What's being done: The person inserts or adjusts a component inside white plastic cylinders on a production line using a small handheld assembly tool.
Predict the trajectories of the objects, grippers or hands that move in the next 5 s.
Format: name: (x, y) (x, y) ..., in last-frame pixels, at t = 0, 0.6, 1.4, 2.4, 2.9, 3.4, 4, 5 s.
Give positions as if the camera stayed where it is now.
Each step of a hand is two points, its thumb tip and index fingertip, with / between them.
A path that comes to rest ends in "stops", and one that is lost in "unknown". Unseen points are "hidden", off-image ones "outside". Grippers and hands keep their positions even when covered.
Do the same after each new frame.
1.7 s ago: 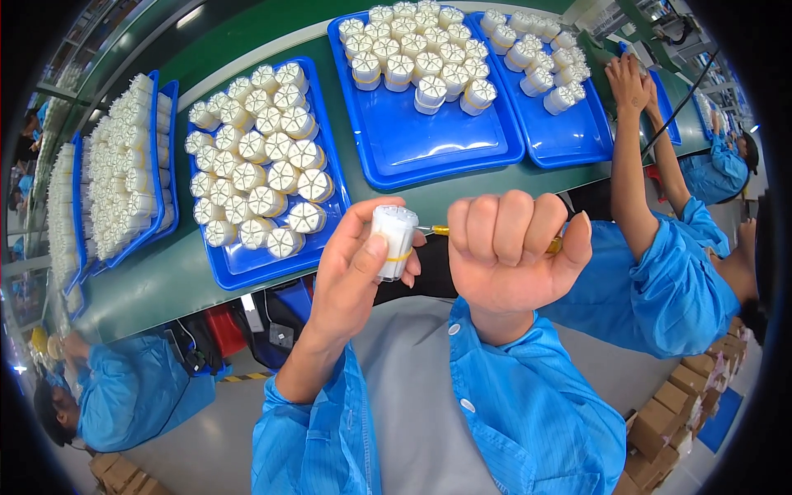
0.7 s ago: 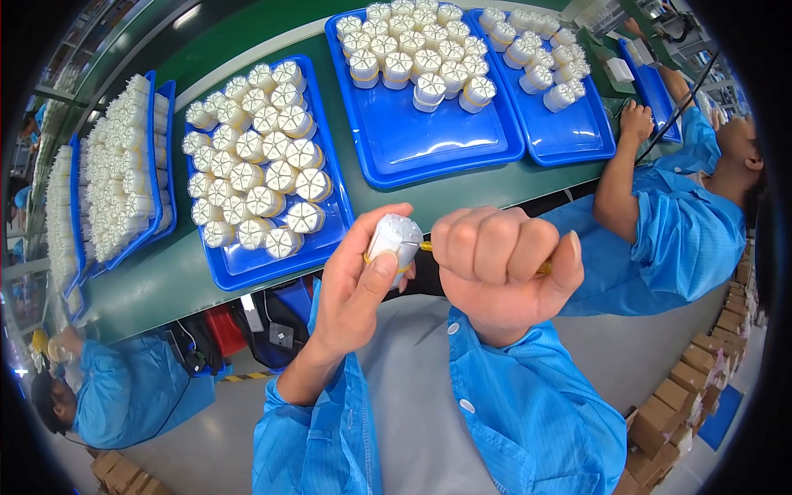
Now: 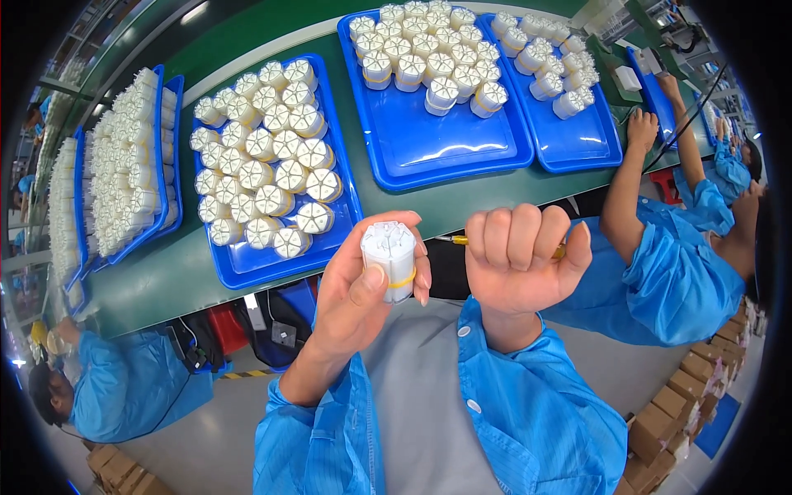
yellow-handled assembly tool: (505, 245) (494, 245) (475, 222) (467, 204) (466, 211) (483, 217) (508, 270) (501, 249)
white plastic cylinder with yellow band: (389, 260) (382, 261) (237, 277) (245, 242) stops
white plastic cylinder with pale band: (441, 97) (441, 97) (441, 97) (441, 97) (417, 127) (430, 205) (402, 242) (403, 242)
left hand: (375, 267)/(409, 212) (356, 257)/(402, 208) (253, 282)/(228, 264) (449, 119)/(428, 78) (429, 130)/(412, 107) (429, 231)/(415, 179) (420, 249)/(406, 209) (424, 255)/(416, 222)
right hand: (592, 225)/(542, 266) (572, 220)/(527, 261) (522, 191)/(500, 226) (496, 181)/(475, 210) (492, 186)/(468, 215) (439, 225)/(433, 180) (615, 279)/(541, 297) (577, 239)/(533, 275)

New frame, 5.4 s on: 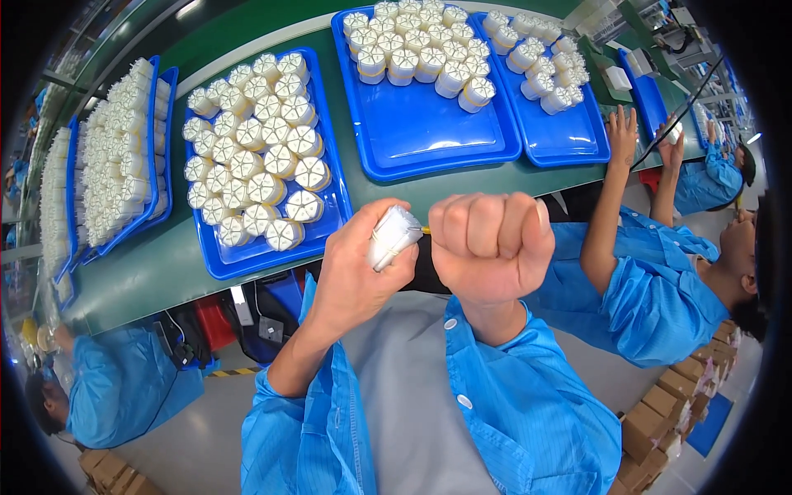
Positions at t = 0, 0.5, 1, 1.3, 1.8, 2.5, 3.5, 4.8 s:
yellow-handled assembly tool: (478, 231) (496, 216) (483, 224) (469, 201) (481, 218) (489, 193) (473, 187) (492, 202)
left hand: (411, 250)/(402, 208) (394, 230)/(399, 195) (418, 250)/(414, 215) (411, 242)/(414, 214) (410, 243)/(413, 207) (380, 226)/(400, 198) (383, 224)/(403, 196) (366, 228)/(399, 192)
right hand: (542, 210)/(507, 254) (574, 187)/(533, 230) (552, 203)/(513, 245) (512, 142)/(503, 198) (553, 181)/(518, 232) (555, 148)/(531, 198) (533, 132)/(519, 186) (564, 163)/(533, 209)

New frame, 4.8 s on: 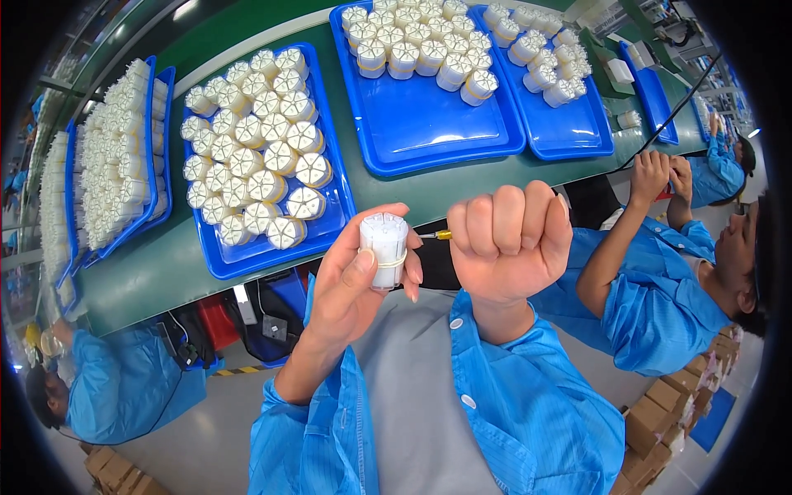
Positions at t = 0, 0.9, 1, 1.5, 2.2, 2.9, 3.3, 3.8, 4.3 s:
yellow-handled assembly tool: (491, 231) (475, 256) (470, 255) (471, 255) (468, 244) (464, 246) (503, 219) (485, 216) hidden
white plastic cylinder with pale band: (384, 250) (389, 267) (389, 265) (392, 264) (391, 266) (388, 267) (287, 276) (211, 227) (209, 235)
left hand: (365, 251)/(400, 206) (420, 282)/(410, 234) (417, 278)/(408, 234) (418, 276)/(409, 235) (415, 277)/(408, 238) (415, 281)/(407, 241) (299, 290)/(272, 252) (222, 230)/(199, 215) (202, 276)/(169, 272)
right hand: (570, 202)/(532, 242) (544, 238)/(514, 281) (525, 231)/(504, 276) (534, 219)/(510, 267) (525, 198)/(505, 250) (511, 204)/(495, 253) (559, 191)/(538, 228) (500, 180)/(493, 212) (475, 92)/(503, 85)

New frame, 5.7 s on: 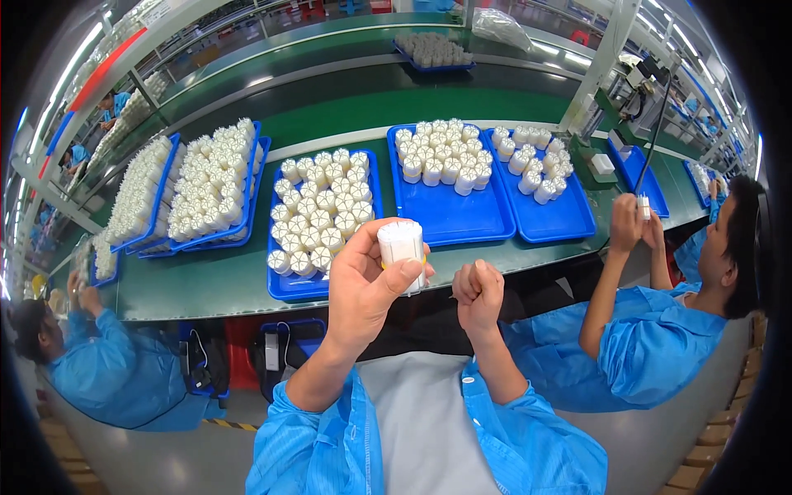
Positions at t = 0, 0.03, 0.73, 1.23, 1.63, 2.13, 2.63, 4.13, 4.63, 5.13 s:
yellow-handled assembly tool: (474, 292) (474, 291) (476, 276) (474, 271) (481, 262) (469, 253) (460, 256) (478, 243) (476, 241) (469, 243)
white plastic cylinder with yellow band: (402, 255) (404, 254) (391, 210) (378, 212) (376, 219) (396, 232) (394, 234) (397, 239) (400, 241) (402, 251)
left hand: (416, 263)/(409, 225) (418, 263)/(410, 225) (395, 228)/(392, 185) (382, 225)/(395, 195) (387, 230)/(392, 206) (405, 249)/(409, 216) (407, 251)/(410, 219) (398, 242)/(403, 225) (396, 238)/(416, 229) (418, 268)/(421, 238)
right hand: (481, 260)/(479, 290) (481, 260)/(480, 290) (479, 251)/(480, 278) (478, 248)/(480, 275) (500, 237)/(490, 270) (552, 256)/(501, 278) (538, 269)/(480, 283) (540, 228)/(505, 260) (540, 228)/(505, 260) (532, 226)/(497, 260)

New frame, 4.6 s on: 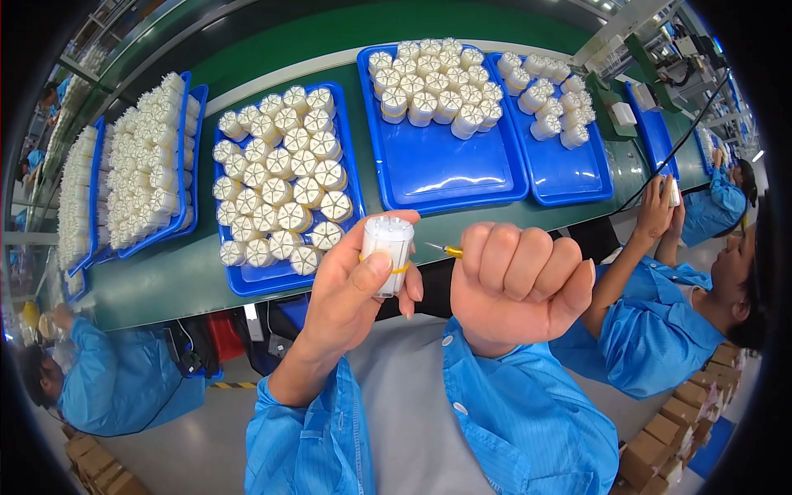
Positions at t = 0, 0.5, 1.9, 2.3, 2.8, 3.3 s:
yellow-handled assembly tool: (504, 264) (492, 267) (484, 252) (481, 252) (481, 255) hidden
left hand: (380, 252)/(407, 215) (413, 281)/(414, 224) (404, 269)/(412, 227) (405, 271)/(411, 228) (408, 275)/(406, 224) (371, 249)/(400, 212)
right hand: (600, 268)/(541, 297) (590, 263)/(531, 298) (563, 216)/(523, 265) (557, 218)/(520, 264) (567, 234)/(523, 276) unknown

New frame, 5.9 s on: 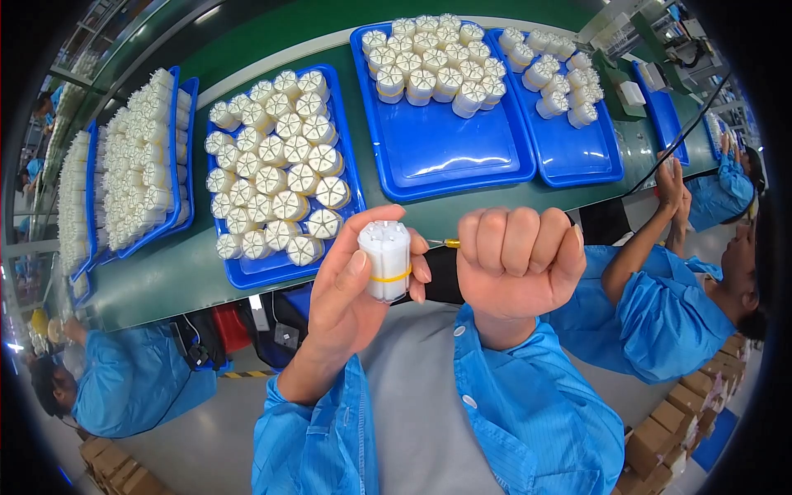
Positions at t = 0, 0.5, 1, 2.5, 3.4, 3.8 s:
yellow-handled assembly tool: (502, 246) (503, 253) (493, 256) (463, 260) (487, 230) (477, 234)
white plastic cylinder with yellow band: (385, 260) (395, 263) (399, 264) (381, 275) (268, 285) (244, 270)
left hand: (361, 253)/(397, 207) (372, 253)/(411, 211) (394, 267)/(420, 219) (382, 276)/(398, 235) (280, 296)/(253, 271) (261, 274)/(231, 260)
right hand: (587, 235)/(539, 269) (594, 240)/(541, 275) (587, 241)/(534, 279) (536, 223)/(503, 273) (528, 196)/(515, 235) (513, 200)/(503, 235)

